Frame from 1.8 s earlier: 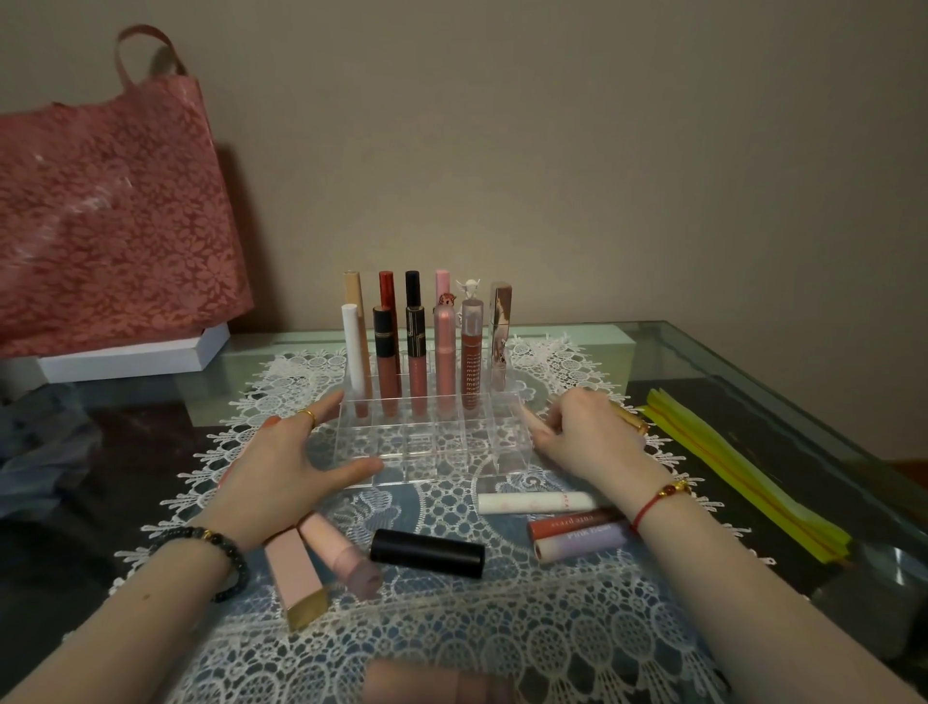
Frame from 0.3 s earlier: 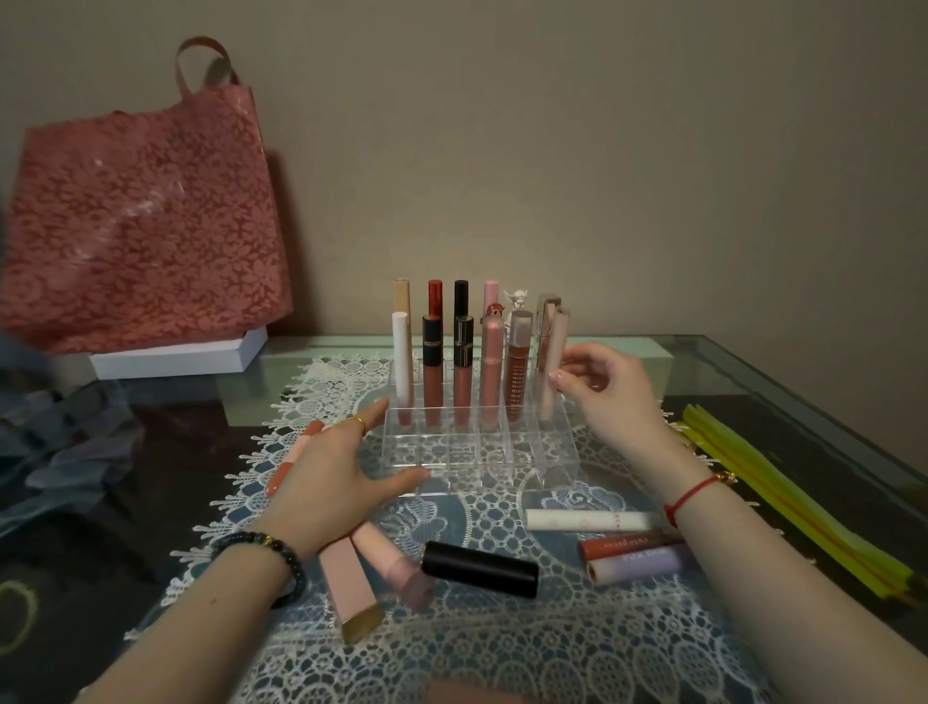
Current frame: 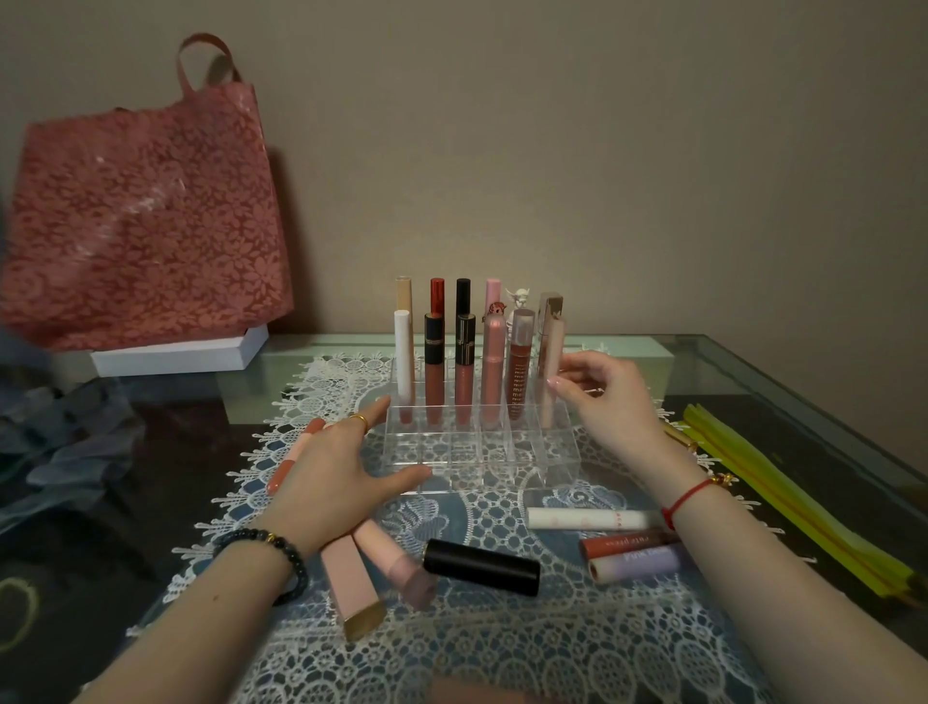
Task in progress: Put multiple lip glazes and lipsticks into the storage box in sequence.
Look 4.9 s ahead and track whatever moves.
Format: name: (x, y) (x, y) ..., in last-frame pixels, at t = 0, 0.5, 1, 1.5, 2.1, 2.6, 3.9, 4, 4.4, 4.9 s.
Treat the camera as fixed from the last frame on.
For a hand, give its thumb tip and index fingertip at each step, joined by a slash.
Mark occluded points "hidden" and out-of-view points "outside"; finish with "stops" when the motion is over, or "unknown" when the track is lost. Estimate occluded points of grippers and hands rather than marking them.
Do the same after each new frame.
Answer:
rose-red lip gloss with metallic pink cap: (632, 543) (632, 543) (632, 543) (632, 543) (632, 543) (647, 536) (520, 393) (484, 379) (411, 370) (404, 399)
left hand: (434, 474)/(393, 384) (434, 473)/(392, 383) (433, 474)/(392, 384) (437, 469)/(393, 387) (614, 550)/(601, 486) (635, 563)/(633, 507) (523, 441)/(526, 419) (488, 423)/(486, 402) (404, 402)/(405, 377) (404, 415)/(405, 390)
right hand: (548, 380)/(542, 357) (548, 380)/(543, 357) (550, 383)/(546, 354) (596, 346)/(604, 316) (666, 555)/(657, 510) (660, 560)/(650, 520) (520, 387)/(515, 334) (479, 370)/(482, 324) (402, 351)/(405, 315) (395, 379)/(400, 345)

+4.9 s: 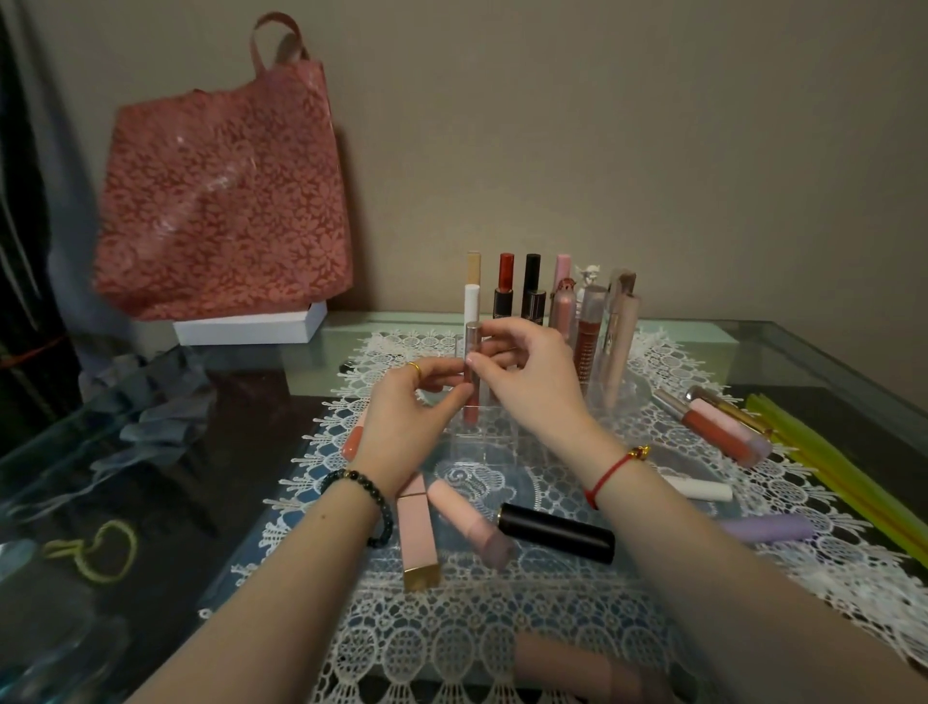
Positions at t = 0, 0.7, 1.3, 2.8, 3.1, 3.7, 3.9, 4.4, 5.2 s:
slim white lipstick tube: (696, 489) (696, 489) (696, 489) (677, 477) (671, 427) (534, 323) (514, 345) (504, 378) (499, 378)
left hand: (472, 388)/(473, 364) (472, 389)/(469, 363) (500, 408)/(469, 356) (504, 443)/(458, 354) (502, 444)/(462, 352) (502, 439)/(466, 350) (500, 437)/(464, 351) stops
right hand: (464, 352)/(469, 319) (464, 362)/(469, 330) (612, 308)/(615, 273) (668, 484)/(670, 479) (659, 438)/(658, 417) (524, 309)/(541, 274) (506, 331)/(517, 295) (497, 367)/(503, 334) (493, 372)/(499, 336)

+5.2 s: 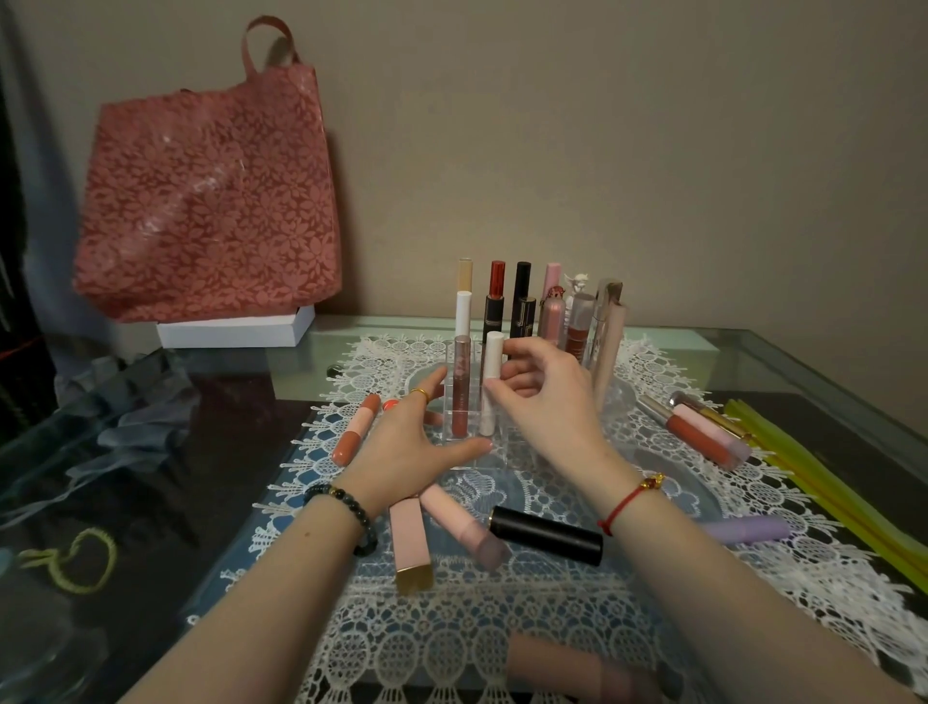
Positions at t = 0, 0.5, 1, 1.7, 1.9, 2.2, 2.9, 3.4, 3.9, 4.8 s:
lavender lip glaze tube: (744, 528) (744, 528) (744, 528) (735, 537) (731, 535) (739, 501) (588, 334) (532, 367) (523, 382) (522, 382)
right hand: (484, 377)/(490, 342) (537, 345)/(543, 301) (699, 463)/(671, 406) (738, 541)/(719, 525) (739, 539)/(723, 528) (744, 494)/(724, 479) (583, 312)/(604, 273) (531, 346)/(536, 301) (515, 364)/(524, 325) (526, 370)/(542, 327)

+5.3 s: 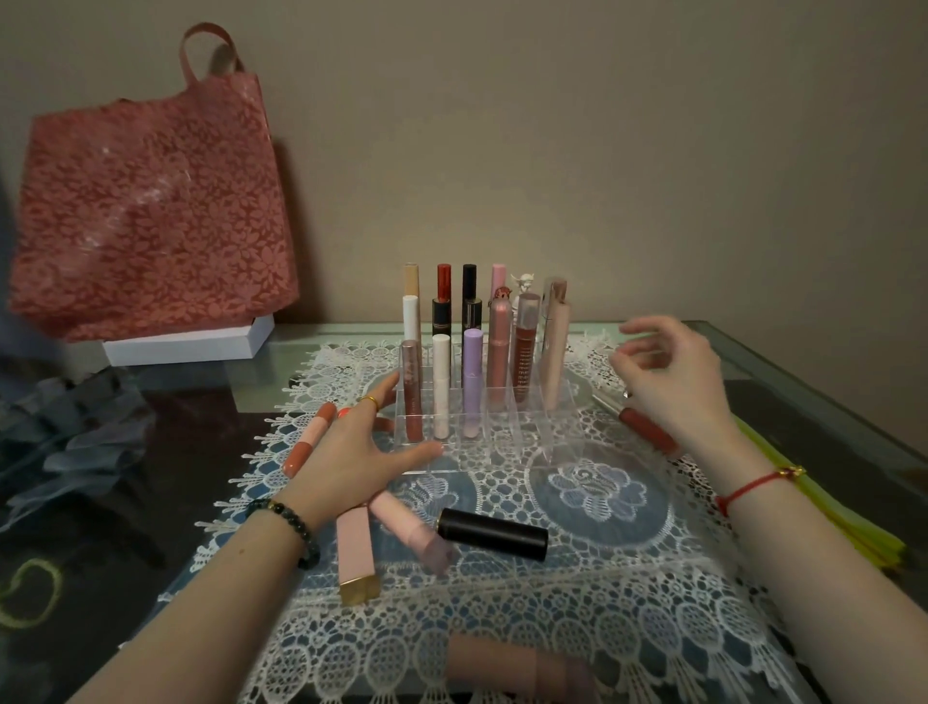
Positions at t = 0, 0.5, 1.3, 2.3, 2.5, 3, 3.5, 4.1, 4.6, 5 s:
coral-red lip gloss with silver cap: (635, 422) (623, 410) (644, 375) (512, 364) (507, 373) (501, 385) stops
left hand: (446, 449)/(408, 360) (444, 451)/(405, 363) (447, 451)/(410, 361) (444, 447)/(413, 360) (443, 446)/(404, 358) (443, 445)/(403, 359) (445, 446)/(404, 359) (423, 404)/(390, 348) (323, 399)/(297, 373) (327, 413)/(308, 403)
right hand: (611, 350)/(616, 327) (620, 411)/(612, 386) (634, 369)/(646, 325) (506, 362)/(513, 328) (501, 369)/(508, 335) (498, 379)/(507, 338) (496, 383)/(507, 338) (510, 378)/(522, 335) (504, 381)/(504, 338) (510, 384)/(505, 346)

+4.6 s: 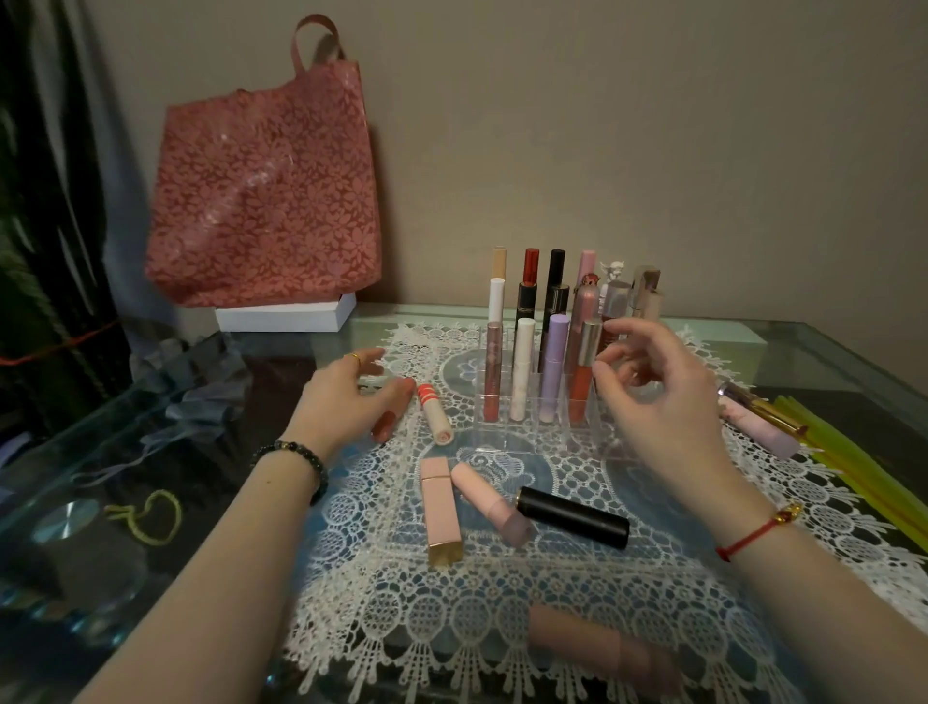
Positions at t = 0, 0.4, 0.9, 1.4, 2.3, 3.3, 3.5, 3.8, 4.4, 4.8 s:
orange lip tube with pink band: (392, 415) (398, 399) (433, 305) (546, 368) (628, 362) (616, 380) stops
left hand: (408, 373)/(383, 348) (410, 387)/(392, 377) (444, 315)/(437, 297) (548, 395)/(555, 360) (513, 431)/(471, 346) (511, 437)/(481, 363) (509, 437)/(479, 364) (509, 436)/(479, 362) (510, 433)/(478, 360) (489, 378)/(466, 334)
right hand: (591, 368)/(596, 325) (595, 371)/(595, 332) (589, 365)/(591, 323) (543, 384)/(549, 337) (624, 360)/(634, 316) (613, 370)/(617, 330) (613, 371)/(616, 331) (609, 370)/(611, 333) (617, 363)/(629, 322) (612, 343)/(624, 295)

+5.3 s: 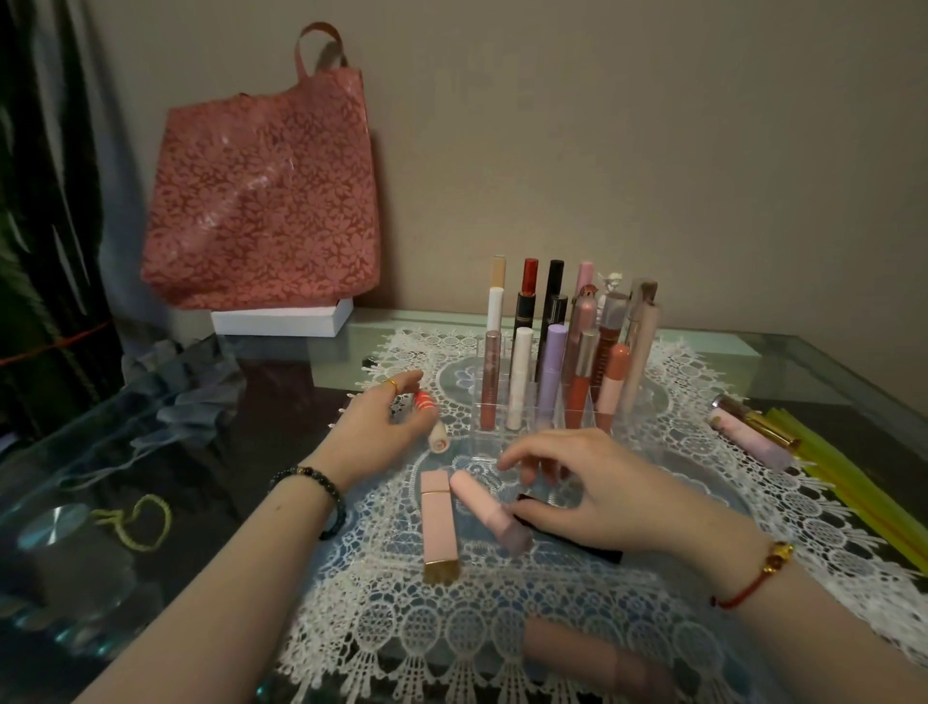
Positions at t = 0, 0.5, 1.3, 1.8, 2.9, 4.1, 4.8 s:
black lipstick tube: (568, 536) (570, 512) (684, 333) (704, 341) (643, 398) stops
white lip balm with red stripes: (434, 424) (434, 424) (434, 424) (434, 424) (434, 424) (434, 420) (476, 389)
left hand: (439, 404)/(427, 365) (449, 409)/(432, 371) (487, 422)/(475, 369) (494, 442)/(478, 373) (494, 442)/(480, 372) (465, 451)/(436, 369) (487, 370)/(500, 399)
right hand: (503, 503)/(482, 466) (557, 529)/(526, 486) (670, 329)/(678, 317) (692, 332)/(729, 298) (630, 385)/(644, 357) (523, 423)/(516, 384) (473, 409)/(460, 364)

